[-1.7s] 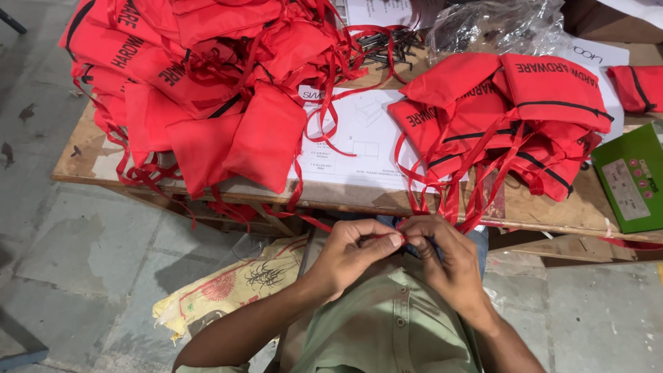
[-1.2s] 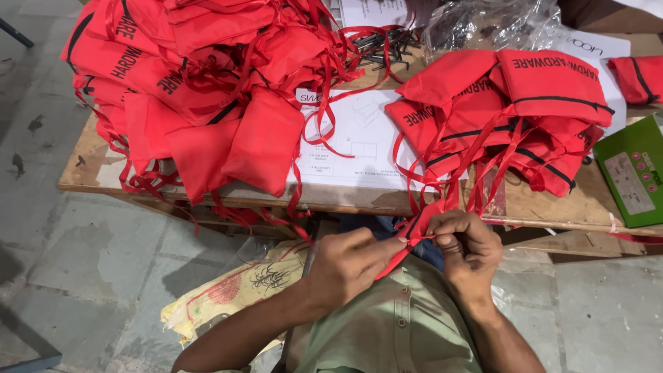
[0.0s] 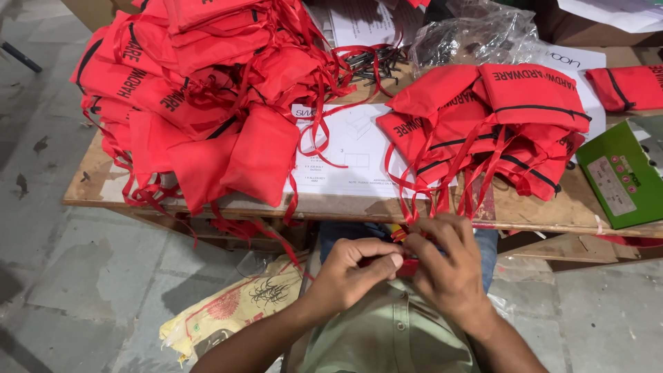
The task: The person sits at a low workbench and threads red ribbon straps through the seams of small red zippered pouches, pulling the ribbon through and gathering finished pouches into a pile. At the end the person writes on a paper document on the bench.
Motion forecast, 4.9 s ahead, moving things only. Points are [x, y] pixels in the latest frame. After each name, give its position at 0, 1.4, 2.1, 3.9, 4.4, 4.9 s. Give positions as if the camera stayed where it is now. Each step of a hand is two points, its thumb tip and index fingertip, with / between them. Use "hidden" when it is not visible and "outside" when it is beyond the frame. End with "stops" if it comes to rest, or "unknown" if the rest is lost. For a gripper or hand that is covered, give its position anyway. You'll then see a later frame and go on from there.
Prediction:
red zippered HARDWARE pouch: [404, 263] [392, 269] [403, 263] [511, 82] stops
long red ribbon: [402, 252] [395, 252] [410, 251] [416, 238] [450, 273] [437, 267]
left hand: [396, 259]/[404, 258] [392, 256]/[390, 249] [393, 252]/[399, 253] [412, 246]/[416, 244] [445, 289]/[445, 278] [429, 285]/[436, 272]
right hand: [416, 264]/[410, 239] [401, 245]/[396, 243] [421, 253]/[431, 241] [635, 201]/outside unknown

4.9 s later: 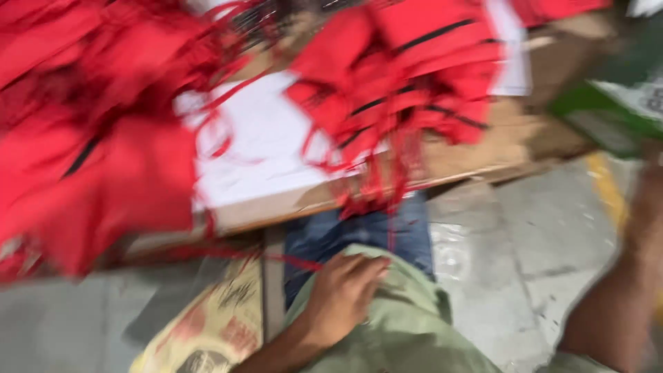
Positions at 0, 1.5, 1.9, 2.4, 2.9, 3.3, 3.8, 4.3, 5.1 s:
long red ribbon: [387, 259] [383, 259] [382, 259] [383, 260] [382, 259] [383, 259] [372, 267] [360, 278] [365, 280]
small metal cutter blade: hidden hidden hidden hidden hidden hidden [509, 136] [509, 136] [507, 184]
left hand: [382, 280]/[387, 265] [381, 269]/[381, 259] [379, 269]/[380, 259] [381, 269]/[382, 258] [382, 269]/[383, 259] [382, 269]/[383, 259] [372, 278]/[374, 268] [360, 290]/[370, 283] [364, 292]/[378, 284]

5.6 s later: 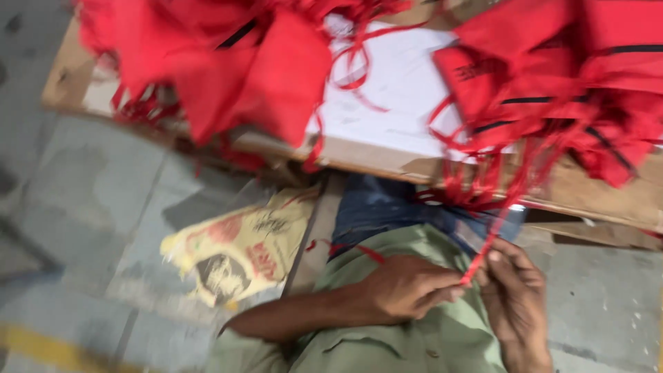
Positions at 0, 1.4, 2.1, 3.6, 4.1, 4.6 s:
long red ribbon: [466, 280] [498, 285] [442, 202] [422, 188] [440, 246] [443, 240]
small metal cutter blade: hidden [465, 275] hidden [369, 116] stops
left hand: [458, 298]/[461, 288] [464, 263]/[532, 266] [440, 193]/[461, 131] [416, 207]/[425, 206] [433, 256]/[448, 247] [437, 243]/[428, 258]
right hand: [496, 257]/[495, 245] [510, 293]/[500, 286] [558, 327]/[544, 313] [437, 198]/[420, 190] [441, 246]/[431, 242] [446, 259]/[448, 242]

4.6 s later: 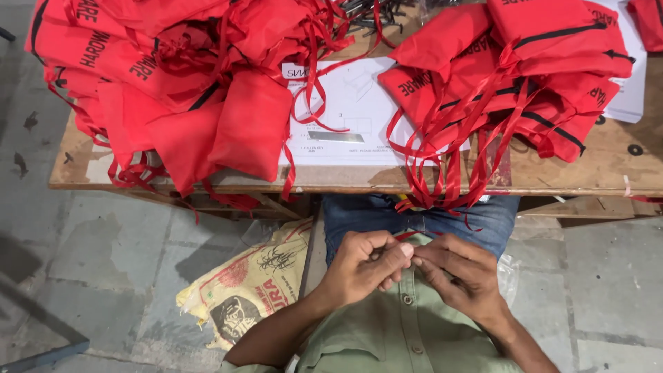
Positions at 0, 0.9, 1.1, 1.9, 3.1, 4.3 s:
red zippered HARDWARE pouch: [650, 23] [650, 23] [650, 23] outside outside outside
long red ribbon: [410, 245] [453, 237] [489, 230] hidden hidden [429, 59]
left hand: [404, 249]/[401, 264] [453, 252]/[457, 242] [483, 239]/[479, 243] outside [477, 107]/[488, 73] [404, 66]/[423, 26]
right hand: [416, 262]/[414, 245] [464, 255]/[465, 237] [492, 249]/[496, 232] [537, 237]/[540, 237] [494, 141]/[497, 122] [439, 105]/[432, 98]

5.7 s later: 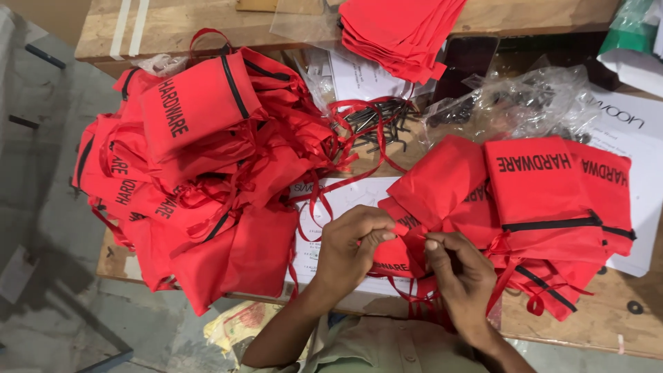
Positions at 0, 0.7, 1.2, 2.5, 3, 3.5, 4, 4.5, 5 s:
red zippered HARDWARE pouch: [396, 254] [397, 257] [394, 261] [372, 216] [413, 255] [404, 242] [405, 229] [420, 259] [389, 281]
long red ribbon: [412, 236] [405, 232] [408, 238] [414, 228] [416, 231] [416, 218] [412, 209] [414, 231] [405, 224]
left hand: [389, 231]/[391, 223] [395, 235]/[394, 225] [398, 246]/[397, 222] [409, 223]/[420, 221] [403, 231]/[416, 232] [394, 222]/[398, 212] [402, 199]/[407, 211] [409, 239]/[415, 236] [390, 250]/[396, 229]
right hand: [433, 246]/[429, 236] [414, 242]/[412, 218] [415, 245]/[423, 201] [418, 234]/[418, 224] [428, 236]/[428, 229] [447, 216]/[446, 205] [431, 236]/[430, 227] [422, 238]/[422, 224] [415, 222]/[408, 214]

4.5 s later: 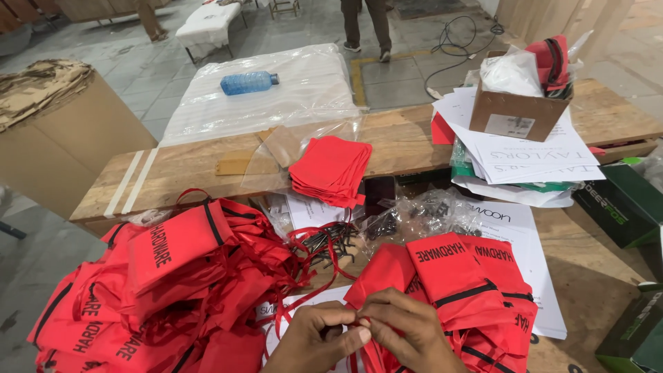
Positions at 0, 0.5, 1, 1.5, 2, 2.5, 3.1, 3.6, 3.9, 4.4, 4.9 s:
red zippered HARDWARE pouch: [371, 347] outside [337, 372] outside [336, 365] [340, 365] [354, 367] [358, 368] outside [353, 370] [351, 353]
long red ribbon: [363, 322] [356, 319] [349, 325] [346, 337] [354, 324] [358, 320] [367, 324] [362, 325] [368, 330] [359, 324] [350, 313]
left hand: [361, 331]/[365, 330] [347, 345]/[349, 323] [337, 337]/[343, 317] [342, 344]/[345, 342] [345, 325]/[354, 323] [351, 324]/[360, 324] [341, 338]/[346, 324] [338, 327]/[343, 331] [361, 333]/[372, 335] [354, 340]/[354, 322] [348, 327]/[349, 310]
right hand: [369, 327]/[365, 313] [363, 317]/[357, 311] [357, 322]/[352, 327] [345, 356]/[343, 342] [361, 331]/[361, 317] [366, 330]/[366, 313] [388, 313]/[386, 315] [392, 337]/[381, 319] [383, 333]/[370, 314] [364, 320]/[359, 316] [358, 313]/[351, 311]

